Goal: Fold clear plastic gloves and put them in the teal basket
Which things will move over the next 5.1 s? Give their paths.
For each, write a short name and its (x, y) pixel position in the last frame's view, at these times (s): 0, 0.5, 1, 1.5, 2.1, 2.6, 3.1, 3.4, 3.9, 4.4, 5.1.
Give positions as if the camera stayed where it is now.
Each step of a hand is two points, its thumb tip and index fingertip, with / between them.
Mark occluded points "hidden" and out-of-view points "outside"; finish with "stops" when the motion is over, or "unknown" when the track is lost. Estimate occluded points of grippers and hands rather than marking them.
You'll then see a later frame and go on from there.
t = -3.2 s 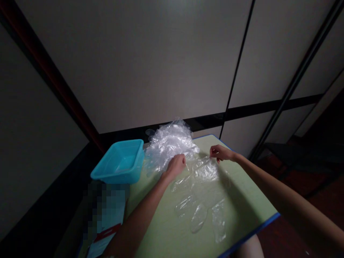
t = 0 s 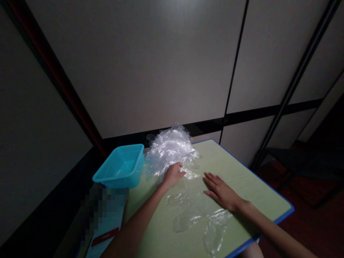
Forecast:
clear plastic glove: (199, 204) (198, 200) (199, 203) (199, 203) (203, 194) (203, 193) (201, 194) (200, 192) (201, 190) (204, 186) (205, 186)
left hand: (184, 169)/(183, 166) (187, 168)/(186, 164) (184, 191)/(187, 187) (195, 200)/(194, 181) (210, 232)/(211, 213) (215, 249)/(212, 228) (215, 244)/(210, 226) (214, 227)/(212, 218) (194, 193)/(196, 178) (207, 216)/(207, 192) (207, 217)/(209, 194)
right hand: (206, 193)/(203, 179) (206, 192)/(203, 177) (200, 191)/(197, 171) (200, 194)/(195, 176) (220, 195)/(215, 190) (221, 212)/(216, 214) (224, 217)/(220, 221) (220, 203)/(217, 205) (223, 202)/(213, 192) (213, 221)/(209, 191) (224, 198)/(218, 177)

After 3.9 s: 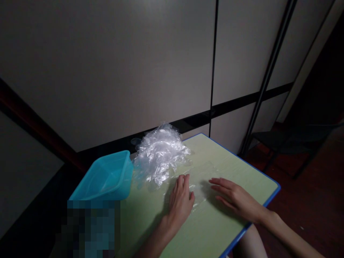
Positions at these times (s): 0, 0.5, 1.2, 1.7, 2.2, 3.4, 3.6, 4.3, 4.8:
clear plastic glove: (197, 188) (199, 183) (200, 183) (204, 189) (212, 197) (204, 215) stops
left hand: (190, 193)/(190, 177) (205, 213)/(202, 189) (206, 214)/(205, 190) (191, 221)/(193, 197) (187, 191)/(188, 178) (184, 190)/(186, 177) (182, 185)/(186, 174) (192, 211)/(200, 205) (196, 180)/(203, 182)
right hand: (218, 197)/(208, 188) (211, 217)/(204, 187) (220, 192)/(212, 172) (234, 204)/(222, 181) outside/(213, 229) (208, 187)/(202, 176) (211, 183)/(205, 173) (206, 177)/(199, 171) (207, 174)/(210, 185)

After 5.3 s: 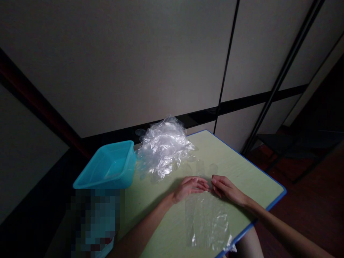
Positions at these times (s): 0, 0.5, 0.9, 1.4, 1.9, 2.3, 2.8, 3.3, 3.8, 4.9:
clear plastic glove: (207, 211) (206, 208) (204, 207) (204, 181) (204, 183) stops
left hand: (198, 178)/(207, 183) (194, 178)/(205, 184) (191, 180)/(204, 190) (186, 171)/(203, 187) (194, 177)/(202, 179) (194, 176)/(202, 180) (193, 177)/(200, 180) (189, 175)/(180, 160) (194, 187)/(194, 173) (206, 206)/(204, 181)
right hand: (212, 177)/(217, 190) (235, 255)/(211, 224) (230, 235)/(211, 225) (214, 172)/(214, 182) (217, 180)/(217, 181) (215, 179)/(217, 182) (215, 179)/(212, 167) (217, 183)/(212, 176) (206, 201)/(202, 176) (209, 211)/(208, 182)

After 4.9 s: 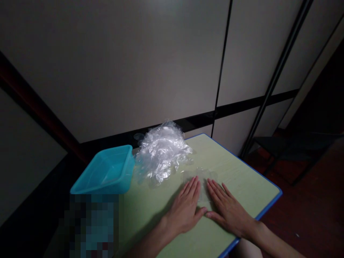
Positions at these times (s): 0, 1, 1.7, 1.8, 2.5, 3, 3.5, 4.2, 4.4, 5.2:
clear plastic glove: (203, 190) (200, 187) (201, 185) (200, 186) (197, 193) (200, 202) stops
left hand: (205, 211)/(202, 185) (200, 208)/(199, 193) (201, 212)/(200, 193) (197, 207)/(199, 194) (189, 174)/(186, 175) (200, 173)/(199, 161) (186, 210)/(187, 191) (184, 207)/(183, 188) (186, 204)/(187, 187) (186, 202)/(187, 185)
right hand: (208, 216)/(206, 186) (214, 200)/(217, 205) (220, 196)/(216, 200) (220, 193)/(215, 196) (211, 190)/(212, 197) (224, 192)/(223, 192) (197, 192)/(196, 175) (206, 180)/(202, 168) (209, 174)/(203, 169) (199, 163)/(197, 168)

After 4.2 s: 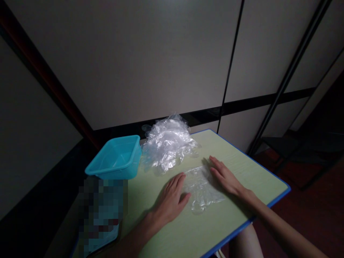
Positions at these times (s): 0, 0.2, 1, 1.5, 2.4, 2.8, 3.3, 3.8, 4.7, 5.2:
left hand: (187, 194)/(187, 177) (189, 191)/(191, 175) (190, 189)/(191, 174) (190, 189)/(190, 177) (189, 189)/(190, 177) (187, 186)/(187, 173) (211, 199)/(200, 173) (203, 205)/(195, 174) (182, 193)/(189, 182) (176, 180)/(177, 177)
right hand: (210, 170)/(207, 159) (213, 165)/(207, 161) (203, 155)/(201, 160) (200, 155)/(202, 165) (203, 165)/(210, 164) (206, 165)/(204, 163) (209, 194)/(200, 171) (209, 196)/(200, 171) (220, 208)/(205, 186) (224, 198)/(220, 200)

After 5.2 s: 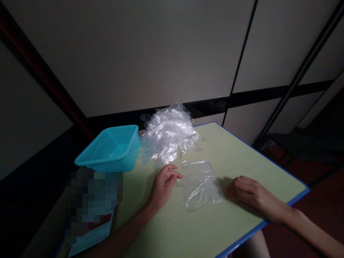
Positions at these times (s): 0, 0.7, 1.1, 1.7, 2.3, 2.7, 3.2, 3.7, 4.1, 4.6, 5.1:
clear plastic glove: (200, 185) (200, 185) (200, 185) (200, 185) (199, 185) (197, 182) (197, 178) (196, 171) (194, 171) (196, 170) (192, 170)
left hand: (177, 174)/(178, 172) (181, 180)/(183, 176) (174, 170)/(173, 168) (181, 176)/(181, 174) (182, 178)/(181, 175) (180, 175)/(180, 174) (180, 176)/(180, 172) (179, 173)/(176, 165) (179, 171)/(174, 164) (177, 170)/(171, 164) (176, 170)/(172, 165)
right hand: (232, 197)/(227, 199) (235, 207)/(223, 202) (242, 183)/(237, 187) (230, 203)/(228, 206) (225, 192)/(213, 189) (219, 184)/(210, 183) (218, 179)/(211, 180) (211, 166)/(207, 156) (212, 167)/(207, 159) (215, 169)/(208, 158) (207, 175)/(201, 160)

